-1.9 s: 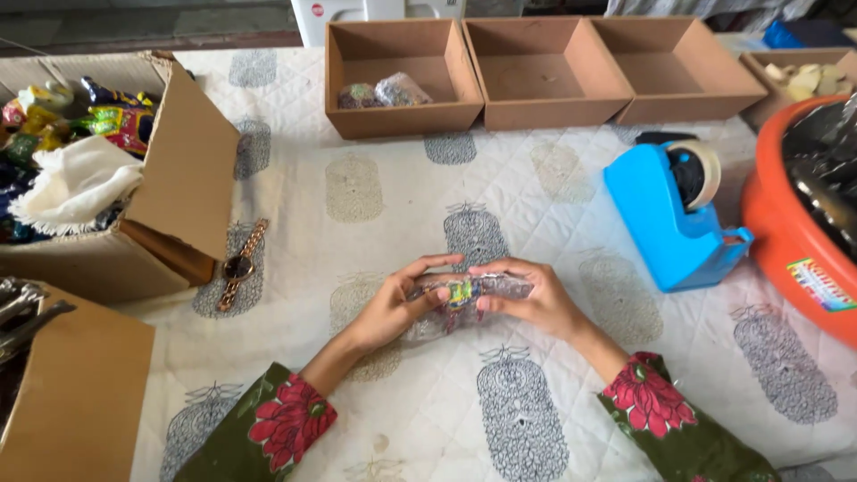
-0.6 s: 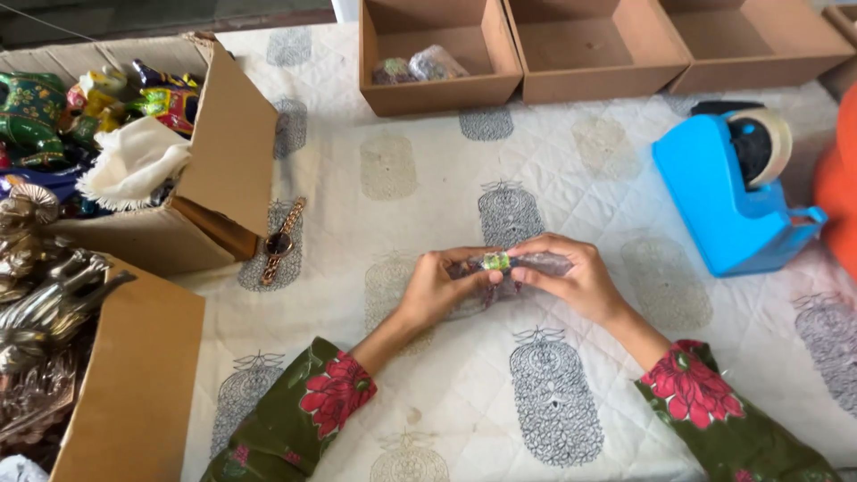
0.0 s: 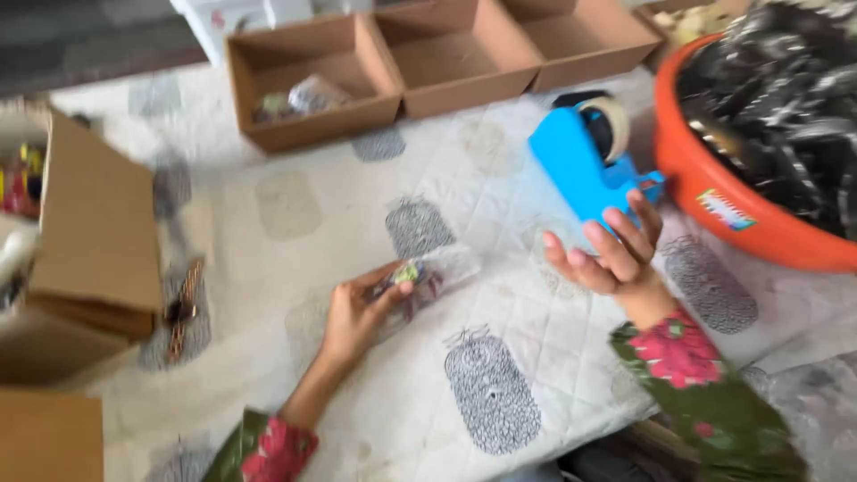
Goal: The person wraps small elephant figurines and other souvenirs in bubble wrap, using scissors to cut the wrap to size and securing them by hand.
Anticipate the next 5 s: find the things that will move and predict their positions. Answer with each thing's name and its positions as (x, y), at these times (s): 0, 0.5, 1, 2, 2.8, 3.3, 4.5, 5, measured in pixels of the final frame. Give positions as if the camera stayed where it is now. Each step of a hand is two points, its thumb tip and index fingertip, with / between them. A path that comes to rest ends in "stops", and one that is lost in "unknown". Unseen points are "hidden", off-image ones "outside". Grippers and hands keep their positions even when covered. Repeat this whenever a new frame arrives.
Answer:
small painted elephant figurine in bubble wrap: (419, 283) (418, 273) (422, 274) (419, 278) (419, 276) (422, 264) (408, 253) (411, 251)
left hand: (412, 286)/(409, 265) (409, 279)/(403, 257) (415, 283)/(408, 260) (412, 284)/(408, 262) (412, 283)/(406, 261) (416, 282)/(409, 255) (387, 294)/(387, 246) (392, 290)/(393, 255)
right hand: (549, 228)/(579, 238) (629, 148)/(639, 148) (629, 160)/(645, 179) (645, 154)/(672, 135) (661, 190)/(689, 195) (630, 193)/(659, 192) (425, 266)/(445, 260) (424, 266)/(442, 256)

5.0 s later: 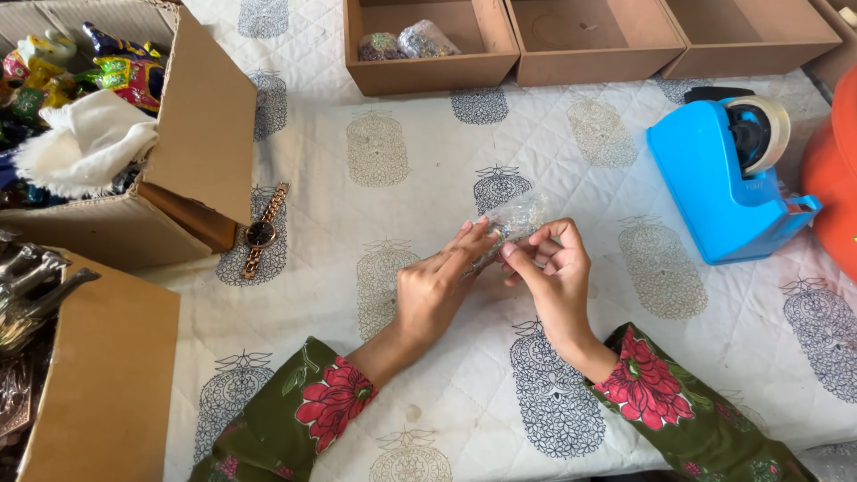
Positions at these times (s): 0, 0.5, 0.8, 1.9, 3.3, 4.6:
small painted elephant figurine in bubble wrap: (503, 230) (499, 234) (489, 222) (491, 237) (475, 248) (484, 266)
left hand: (473, 266)/(488, 231) (468, 266)/(485, 226) (472, 255)/(474, 234) (465, 267)/(487, 226) (475, 261)/(472, 234) (470, 263)/(475, 242)
right hand: (512, 248)/(535, 242) (508, 249)/(534, 248) (512, 253)/(537, 256) (503, 248)/(529, 247) (489, 251)/(508, 246) (550, 220)/(519, 190)

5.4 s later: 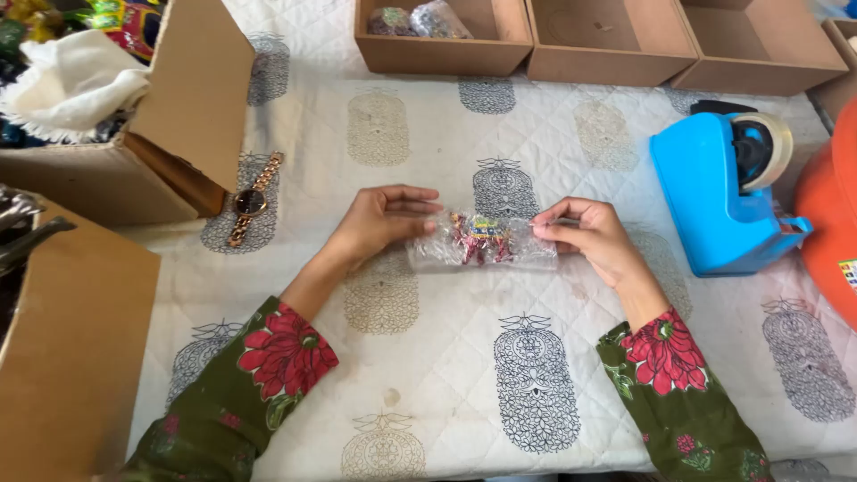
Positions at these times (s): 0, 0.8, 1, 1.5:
left hand: (433, 231)/(438, 201) (278, 135)/(272, 138) (102, 134)/(83, 104) (1, 61)/outside
right hand: (541, 231)/(539, 222) (542, 201)/(525, 210) (539, 196)/(523, 207) (533, 204)/(521, 208)

